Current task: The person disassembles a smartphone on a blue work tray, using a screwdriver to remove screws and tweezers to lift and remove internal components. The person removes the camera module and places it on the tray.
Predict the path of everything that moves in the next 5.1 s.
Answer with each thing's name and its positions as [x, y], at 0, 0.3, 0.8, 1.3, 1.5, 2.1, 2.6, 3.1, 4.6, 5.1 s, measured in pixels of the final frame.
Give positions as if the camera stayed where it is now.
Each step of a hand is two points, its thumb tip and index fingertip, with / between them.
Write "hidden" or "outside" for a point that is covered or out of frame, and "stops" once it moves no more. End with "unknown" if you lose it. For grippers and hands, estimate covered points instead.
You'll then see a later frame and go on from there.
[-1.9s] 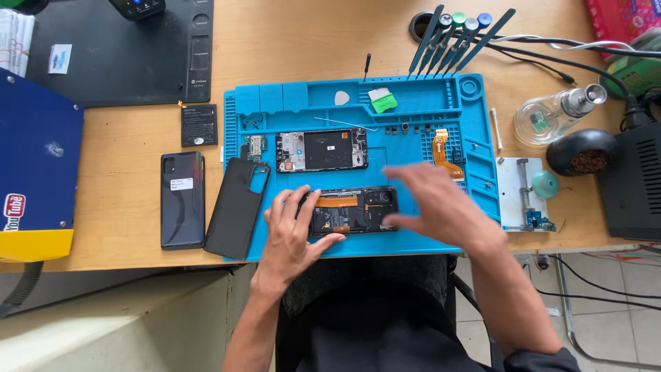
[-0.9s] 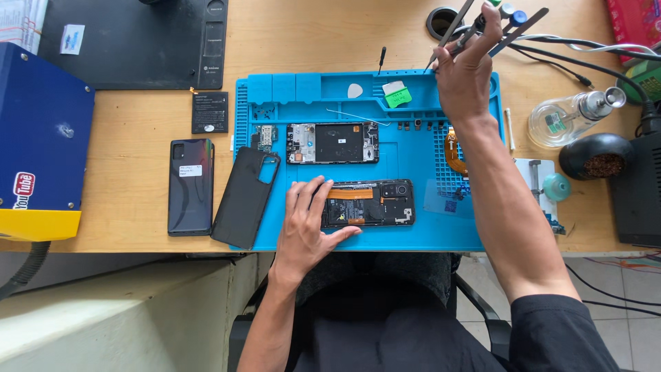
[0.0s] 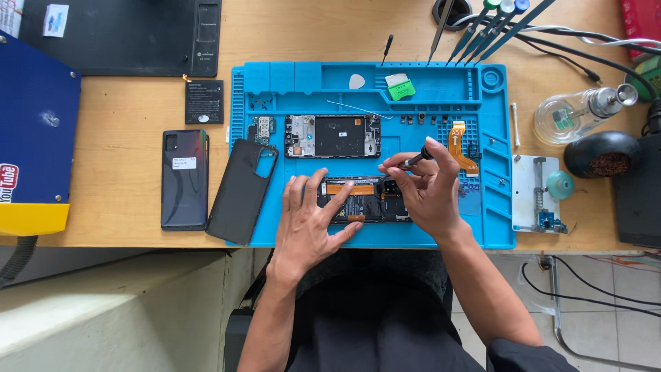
slim metal precision screwdriver: [407, 163] [402, 169] [395, 172] [394, 171] [396, 173] [397, 172] [395, 172] [399, 175] [427, 172] [421, 172]
left hand: [360, 225]/[353, 186] [360, 225]/[353, 185] [393, 227]/[377, 187] [386, 223]/[371, 215] [388, 224]/[370, 215] [387, 222]/[370, 214] [387, 215]/[370, 209] [384, 200]/[376, 174] [375, 174]/[378, 176] [381, 175]/[374, 172]
right hand: [392, 171]/[430, 139] [386, 175]/[419, 148] [380, 183]/[388, 165] [390, 186]/[390, 156] [397, 182]/[390, 165] [399, 170]/[399, 159] [391, 177]/[393, 163] [409, 181]/[401, 157] [419, 177]/[424, 163] [412, 174]/[415, 162]

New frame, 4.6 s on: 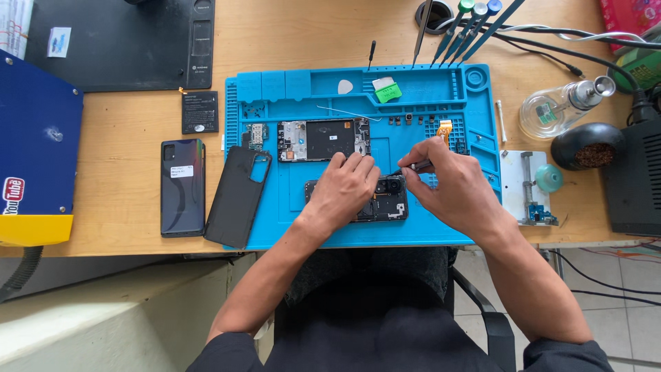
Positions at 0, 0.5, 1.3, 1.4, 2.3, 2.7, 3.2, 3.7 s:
slim metal precision screwdriver: [411, 168] [406, 168] [408, 166] [408, 167] [389, 176] [408, 167] [405, 172] [405, 171]
left hand: [365, 174]/[369, 176] [371, 175]/[365, 172] [376, 200]/[362, 173] [378, 218]/[360, 179] [369, 226]/[360, 192] [370, 229]/[359, 196] [366, 233]/[354, 209] [379, 234]/[362, 199]
right hand: [405, 174]/[408, 160] [398, 171]/[400, 160] [397, 167]/[407, 160] [396, 167]/[406, 162] [383, 182]/[386, 179] [397, 170]/[401, 159] [396, 175]/[400, 163] [402, 179]/[401, 162]

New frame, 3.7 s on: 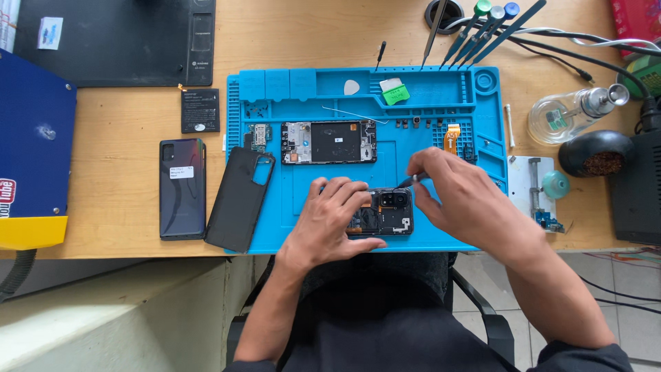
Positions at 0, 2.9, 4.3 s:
slim metal precision screwdriver: [414, 179] [438, 179] [442, 190]
left hand: [385, 241]/[369, 205] outside/[261, 360] [371, 181]/[377, 172]
right hand: [411, 187]/[411, 169] [433, 190]/[444, 170] [432, 192]/[447, 186]

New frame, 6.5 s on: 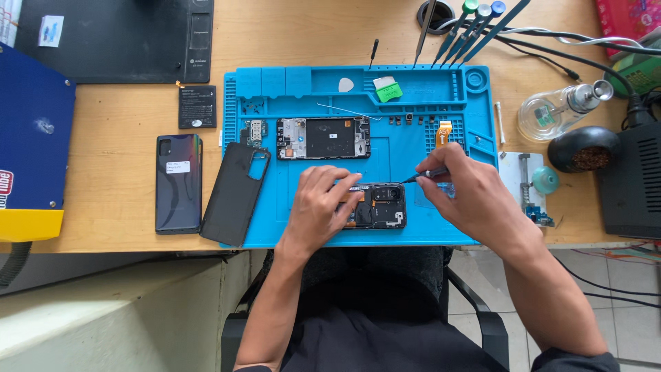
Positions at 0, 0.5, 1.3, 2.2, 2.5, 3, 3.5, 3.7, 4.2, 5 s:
slim metal precision screwdriver: [426, 175] [444, 181] hidden [412, 195] [410, 196] [421, 196] [424, 200] stops
left hand: [360, 193]/[360, 178] [381, 188]/[384, 184] [361, 175]/[368, 170] [376, 214]/[376, 193] [376, 214]/[376, 194] stops
right hand: [420, 185]/[426, 166] [434, 186]/[460, 178] [410, 212]/[410, 204] [401, 201]/[405, 188] [413, 204]/[403, 193] [413, 204]/[415, 188] [416, 207]/[424, 198] [415, 205]/[425, 198] [417, 204]/[426, 198] [419, 206]/[430, 200]

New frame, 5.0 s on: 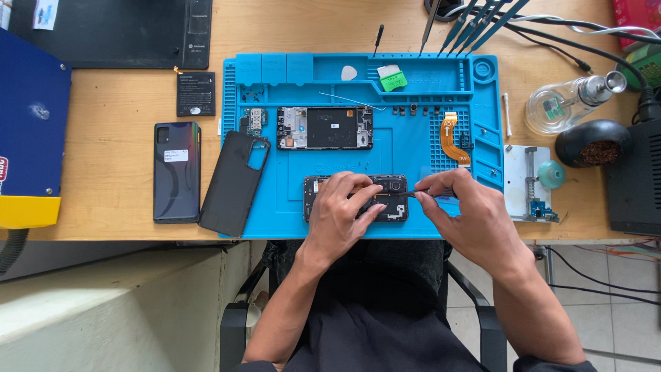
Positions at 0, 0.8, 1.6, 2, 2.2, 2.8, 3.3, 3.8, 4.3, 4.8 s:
slim metal precision screwdriver: [423, 193] [422, 192] [404, 191] [413, 192] [425, 194] [470, 185] [462, 199] [454, 201] [442, 200] [447, 199]
left hand: [380, 204]/[380, 189] [379, 204]/[379, 187] [380, 205]/[379, 185] [380, 205]/[379, 186] [381, 203]/[382, 187] [388, 195]/[396, 192] [392, 191]/[395, 192] [390, 184]/[390, 182] [385, 193]/[388, 183] [389, 199]/[392, 185]
right hand: [420, 198]/[432, 192] [417, 197]/[429, 191] [403, 201]/[400, 190] [414, 200]/[415, 193] [423, 202]/[440, 198] [463, 189]/[502, 167] [450, 201]/[495, 183] [446, 202]/[481, 187] [437, 203]/[470, 187] [444, 200]/[480, 185]

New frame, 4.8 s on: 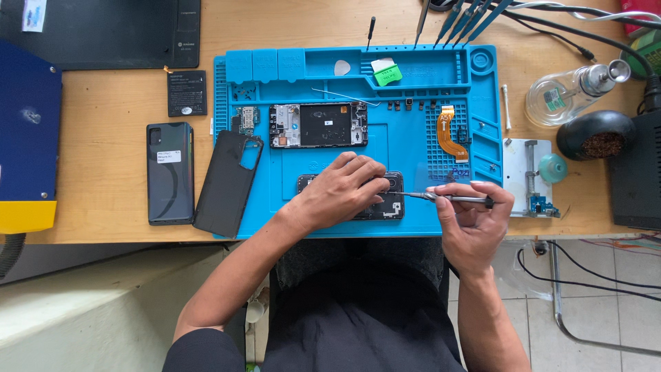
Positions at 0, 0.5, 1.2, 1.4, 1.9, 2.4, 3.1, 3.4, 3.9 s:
slim metal precision screwdriver: [442, 196] [460, 197] [442, 200] [440, 199] [420, 194] [416, 192] [411, 191] [418, 186] [423, 189]
left hand: [383, 197]/[386, 183] [382, 189]/[393, 188] [393, 189]/[392, 187] [382, 180]/[377, 174] [356, 164]/[350, 163] [371, 223]/[355, 163] [361, 231]/[352, 179] [361, 229]/[357, 180] [357, 230]/[353, 191]
right hand: [439, 198]/[475, 182] [454, 198]/[493, 184] [426, 195]/[449, 190] [427, 195]/[447, 190] [410, 196]/[418, 188] [402, 193]/[408, 196] [402, 196]/[410, 187] [408, 184]/[420, 183] [415, 189]/[420, 177]

